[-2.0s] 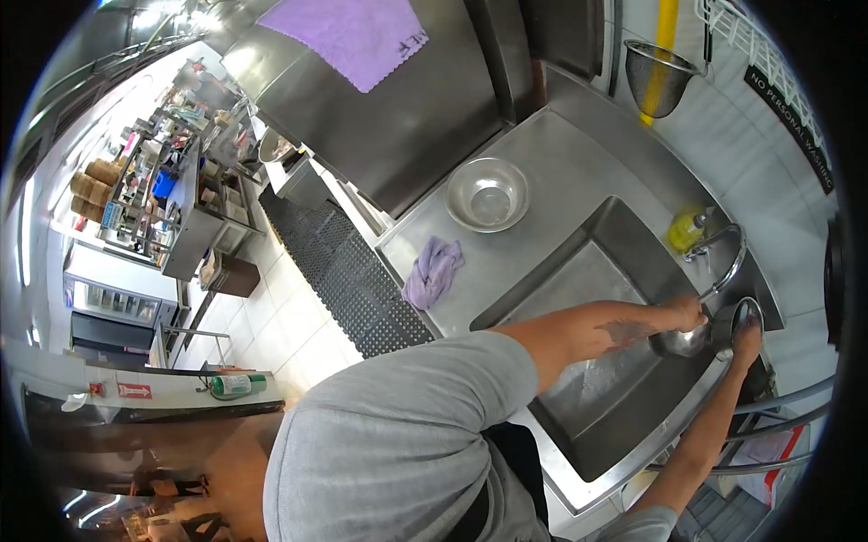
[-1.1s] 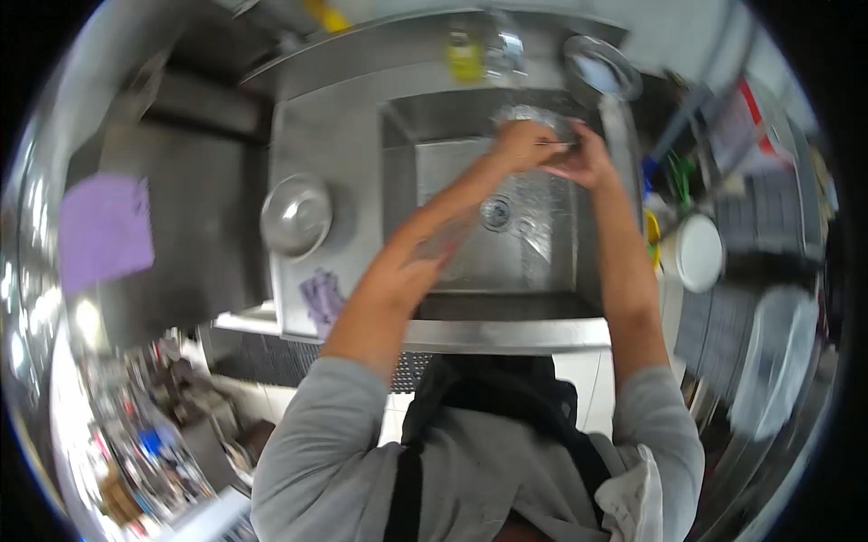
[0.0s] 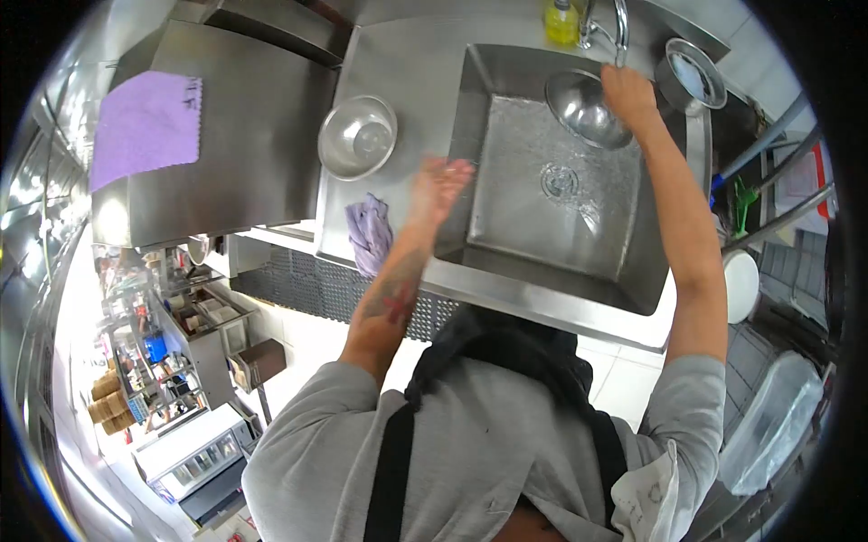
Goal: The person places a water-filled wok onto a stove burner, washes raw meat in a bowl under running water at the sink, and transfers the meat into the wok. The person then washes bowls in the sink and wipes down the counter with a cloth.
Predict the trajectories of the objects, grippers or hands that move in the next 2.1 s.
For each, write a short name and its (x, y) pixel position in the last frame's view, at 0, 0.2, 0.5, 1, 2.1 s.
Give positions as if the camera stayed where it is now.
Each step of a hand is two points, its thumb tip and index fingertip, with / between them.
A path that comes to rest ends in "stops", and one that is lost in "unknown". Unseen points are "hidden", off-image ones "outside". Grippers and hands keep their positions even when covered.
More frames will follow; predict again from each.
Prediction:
steel mixing bowl: (587, 108) (615, 99) (600, 100) (702, 144) hidden
wide-rimmed steel mixing bowl: (357, 137) (357, 136) (470, 114) (616, 131) (546, 209)
left hand: (427, 153)/(455, 161) (361, 161)/(384, 162) (453, 140)/(449, 131) (616, 100)/(633, 96) (480, 160)/(518, 132)
right hand: (609, 83)/(609, 77) (628, 86)/(631, 82) (635, 117)/(642, 113) (726, 165)/(735, 161) (577, 271)/(581, 251)

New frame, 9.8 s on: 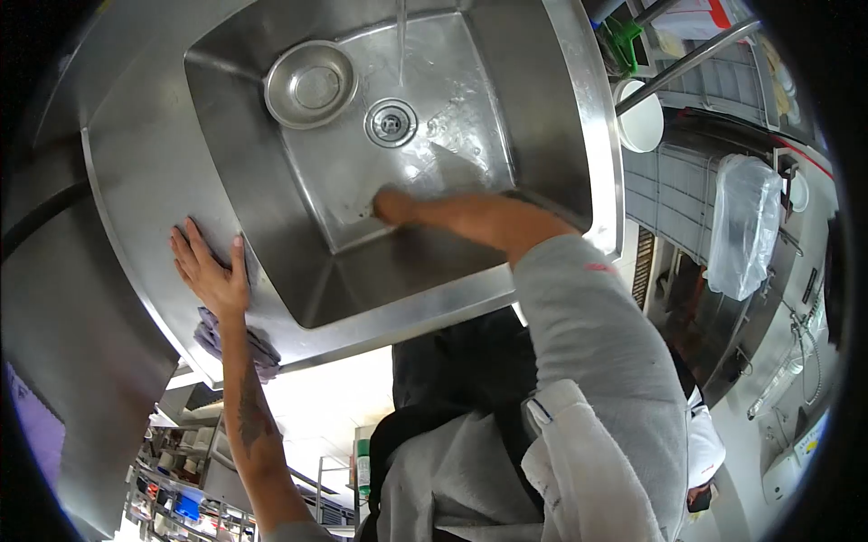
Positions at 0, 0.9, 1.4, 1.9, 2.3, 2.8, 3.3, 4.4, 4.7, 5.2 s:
crumpled purple cloth: (217, 339) (217, 339) (228, 336) (238, 333) (170, 411) (237, 341) (142, 132) (447, 222) (532, 259) (593, 71)
left hand: (238, 237)/(189, 220) (233, 255)/(192, 237) (228, 252)/(184, 237) (218, 355)/(211, 350) (173, 475)/(167, 472) (273, 371)/(213, 367) (162, 115)/(110, 133) unknown
right hand: (384, 221)/(382, 216) (599, 254)/(597, 241) (597, 423)/(595, 419) (527, 350)/(529, 329) (393, 348)/(383, 327) (412, 256)/(401, 241) (392, 233)/(389, 215) unknown

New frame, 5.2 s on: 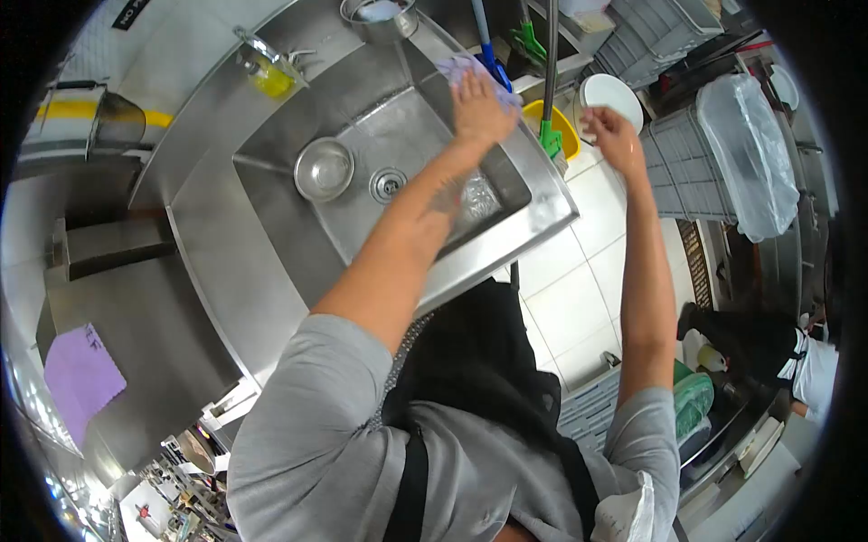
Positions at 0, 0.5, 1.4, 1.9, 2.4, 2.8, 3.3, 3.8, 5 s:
crumpled purple cloth: (475, 80) (358, 90) (346, 95) (335, 70) (322, 89) (329, 77) (336, 96) hidden (219, 281)
left hand: (511, 106)/(481, 73) (346, 95)/(343, 82) (331, 89)/(340, 93) (333, 76)/(321, 83) (309, 56)/(305, 62) (309, 61)/(300, 69) (314, 65)/(316, 77) (299, 59)/(293, 69) (172, 296)/(210, 278)
right hand: (587, 116)/(582, 113) (363, 67)/(361, 84) (348, 113)/(347, 100) (335, 76)/(320, 91) (308, 99)/(307, 96) (324, 87)/(322, 75) (316, 87)/(313, 95) (293, 99)/(284, 94) (254, 205)/(190, 277)

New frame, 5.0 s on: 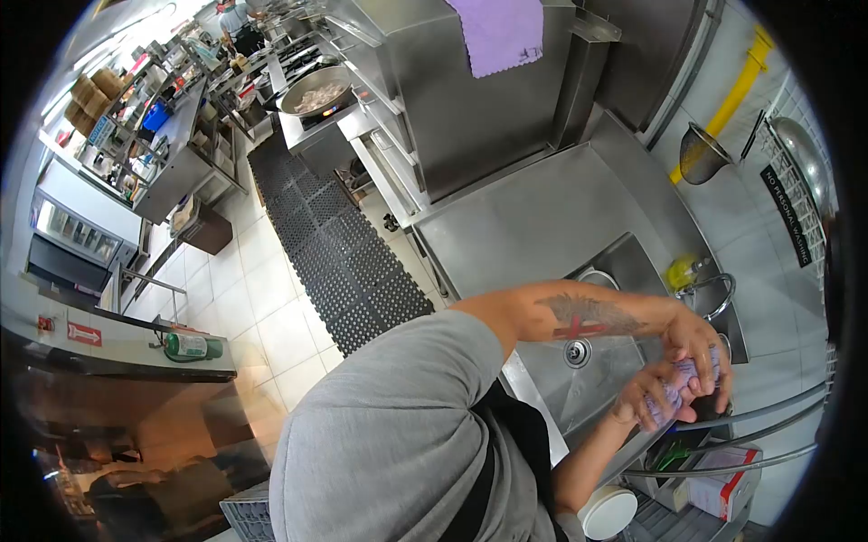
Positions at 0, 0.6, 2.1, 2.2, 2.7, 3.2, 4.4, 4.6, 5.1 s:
crumpled purple cloth: (678, 385) hidden (501, 256) (533, 252) (626, 207) (493, 261) (484, 262) (492, 322) (563, 500)
left hand: (702, 395)/(695, 410) (590, 358)/(590, 356) (489, 287)/(505, 236) (530, 276)/(541, 226) (631, 217)/(629, 191) (474, 271)/(478, 244) (497, 265)/(477, 225) (491, 335)/(505, 306) (555, 506)/(580, 489)
right hand: (691, 401)/(677, 349) (569, 369)/(576, 370) (559, 333)/(571, 330) (571, 346)/(580, 343) (598, 348)/(602, 344) (515, 286)/(545, 297) (457, 343)/(467, 337) (467, 422)/(476, 415) (472, 537)/(478, 535)

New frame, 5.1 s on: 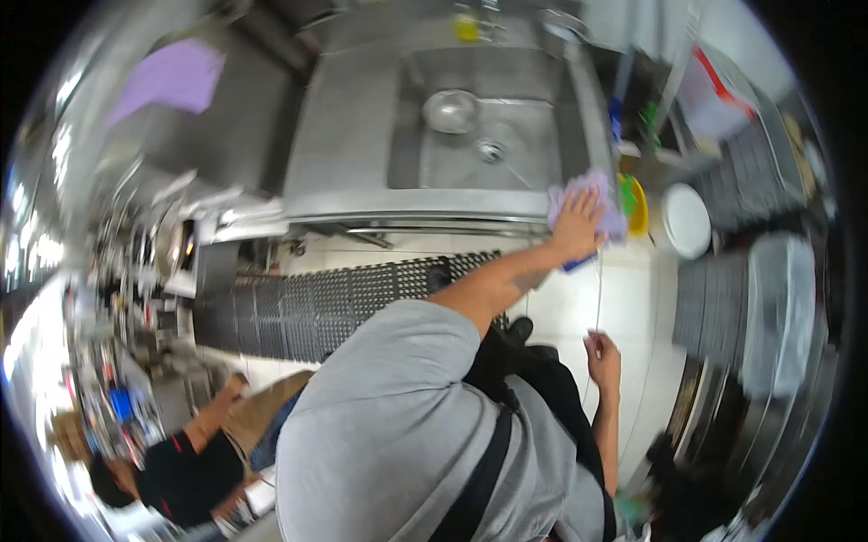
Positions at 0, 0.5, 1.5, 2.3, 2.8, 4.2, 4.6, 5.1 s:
small steel bowl: (452, 111) (452, 111) (452, 111) (453, 111) (519, 115) (466, 106) (461, 129) (453, 123)
crumpled purple cloth: (587, 214) (352, 200) (347, 113) (359, 107) stops
left hand: (602, 234)/(598, 199) (371, 187)/(326, 181) (373, 135)/(371, 127) (446, 121)/(444, 127) (504, 93)/(508, 87) (454, 116)/(473, 99) (443, 133)/(449, 114) (445, 132)/(442, 135)
right hand: (587, 338)/(591, 333) (552, 281)/(552, 272) (487, 61)/(482, 61) (492, 81)/(492, 86) (501, 73)/(505, 75) (505, 27)/(507, 27) (493, 14)/(497, 16) (513, 72)/(510, 72)

